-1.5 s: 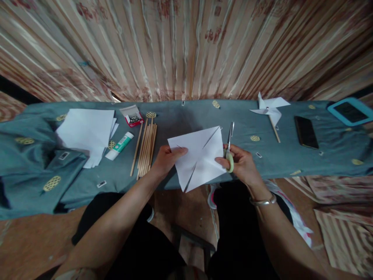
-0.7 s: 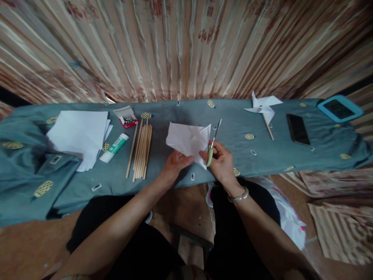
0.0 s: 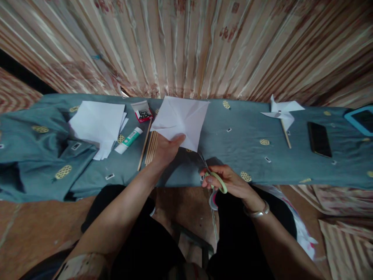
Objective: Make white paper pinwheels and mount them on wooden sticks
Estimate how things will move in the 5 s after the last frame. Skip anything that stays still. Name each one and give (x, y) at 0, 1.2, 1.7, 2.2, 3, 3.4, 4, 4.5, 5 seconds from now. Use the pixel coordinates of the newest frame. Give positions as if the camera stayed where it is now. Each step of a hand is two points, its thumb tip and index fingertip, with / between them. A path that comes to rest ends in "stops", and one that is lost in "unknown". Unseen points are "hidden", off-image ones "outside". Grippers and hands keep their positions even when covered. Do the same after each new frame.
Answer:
white paper square with diagonal slits: (183, 123) (190, 129) (190, 129) (189, 127) (191, 131) (191, 131) (194, 133) stops
left hand: (186, 134)/(177, 121) (194, 141)/(187, 129) (193, 140)/(186, 127) (192, 140)/(186, 129) (194, 143)/(188, 132) (193, 143)/(187, 133) (196, 146)/(191, 135) (197, 147)/(191, 136) (198, 149)/(193, 141)

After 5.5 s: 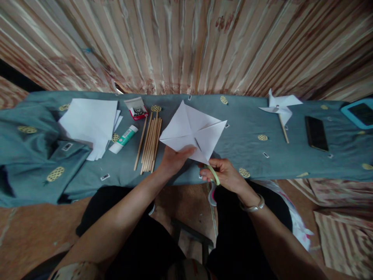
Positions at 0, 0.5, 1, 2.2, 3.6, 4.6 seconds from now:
white paper square with diagonal slits: (193, 133) (193, 134) (193, 133) (190, 143) stops
green-handled scissors: (210, 168) (210, 168) (210, 168) (244, 144) (243, 147) (245, 149)
left hand: (195, 148)/(190, 141) (196, 148)/(190, 141) (196, 148)/(191, 142) (182, 138)/(178, 118) (191, 153)/(197, 147) (191, 154)/(197, 147)
right hand: (198, 175)/(202, 174) (197, 175)/(202, 174) (196, 174)/(202, 175) (239, 150)/(250, 145) (246, 151)/(249, 151) (214, 141)/(218, 126)

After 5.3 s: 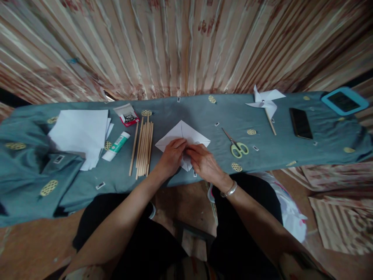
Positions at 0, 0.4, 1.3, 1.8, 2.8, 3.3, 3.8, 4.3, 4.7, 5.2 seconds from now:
green and white glue stick: (118, 144) (118, 144) (118, 144) (120, 143) (191, 143) (198, 139) (199, 133) (179, 140) (174, 141) (194, 136)
white glue stick cap: (108, 156) (108, 156) (108, 156) (113, 153) (122, 149) (125, 150) stops
left hand: (182, 151)/(189, 145) (182, 151)/(189, 146) (145, 140)/(146, 128) (118, 151)/(118, 144) (129, 149)/(131, 140) (132, 145)/(135, 132) (188, 151)/(183, 139) (173, 141)/(173, 139) (166, 137)/(168, 133) (183, 151)/(182, 136)
right hand: (193, 157)/(182, 154) (193, 167)/(183, 166) (203, 157)/(195, 156) (195, 153)/(187, 152) (194, 137)/(190, 140) (198, 135)/(196, 136) (200, 128)/(200, 132) (186, 143)/(184, 142) (182, 147)/(181, 142) (197, 132)/(198, 136)

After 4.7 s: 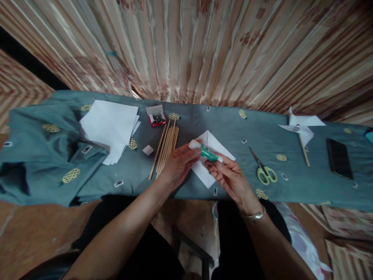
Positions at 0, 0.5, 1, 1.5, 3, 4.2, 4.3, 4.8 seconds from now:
green and white glue stick: (206, 153) (226, 151) (224, 147) (220, 149) (215, 150) (219, 152) stops
left hand: (203, 150)/(202, 143) (212, 165)/(211, 149) (208, 178)/(213, 166) (210, 177)/(213, 167) (209, 178)/(212, 167) (209, 177)/(214, 165) stops
right hand: (215, 163)/(211, 155) (232, 149)/(229, 152) (218, 149)/(222, 148) (212, 153)/(218, 150) (207, 154)/(213, 152) (211, 157)/(216, 154) stops

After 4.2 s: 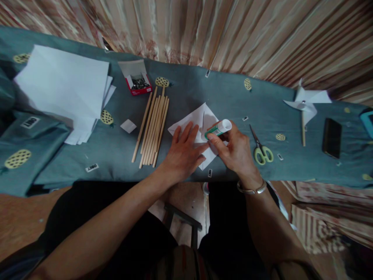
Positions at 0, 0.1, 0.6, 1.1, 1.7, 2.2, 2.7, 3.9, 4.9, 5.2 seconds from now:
green and white glue stick: (217, 129) (218, 129) (218, 127) (217, 124) (241, 121) (244, 130) (228, 133) (222, 146) (128, 114) (128, 114)
white glue stick cap: (128, 126) (128, 126) (128, 126) (128, 126) (128, 126) (139, 126) (152, 127) (199, 144) (128, 129) (109, 125)
left hand: (202, 158)/(209, 145) (202, 158)/(210, 144) (201, 158)/(209, 145) (201, 158)/(207, 146) (197, 156)/(203, 146) (138, 132)/(140, 118) (157, 132)/(155, 118) (198, 150)/(204, 139) (146, 130)/(142, 115) (195, 165)/(200, 159)
right hand: (207, 135)/(213, 132) (207, 134)/(213, 132) (208, 132)/(214, 129) (206, 129)/(212, 127) (249, 114)/(233, 120) (254, 119)/(239, 128) (235, 137)/(232, 129) (225, 149)/(221, 140) (219, 151)/(214, 148) (219, 158)/(208, 152)

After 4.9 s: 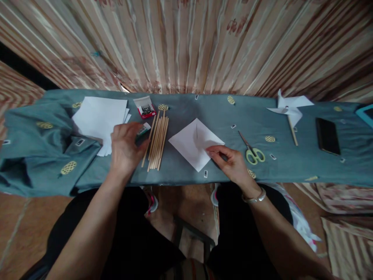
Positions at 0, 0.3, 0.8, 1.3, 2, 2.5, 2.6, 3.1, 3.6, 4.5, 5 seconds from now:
white glue stick cap: (140, 142) (127, 141) stops
left hand: (152, 142)/(150, 132) (193, 168)/(196, 162) (194, 160)/(196, 161) (193, 151)/(194, 154) (191, 148)/(192, 152) (189, 146)/(190, 151) (189, 147)/(189, 150) (189, 148)/(189, 151) (189, 148)/(189, 151) (191, 151)/(193, 151) (188, 152)/(192, 151)
right hand: (209, 153)/(206, 151) (212, 160)/(203, 156) (206, 166)/(202, 156) (200, 153)/(198, 152) (199, 148)/(199, 150) (201, 147)/(199, 148) (201, 148)/(199, 147) (203, 149)/(198, 143) (202, 150)/(193, 140) (197, 150)/(189, 139) (214, 136)/(213, 127)

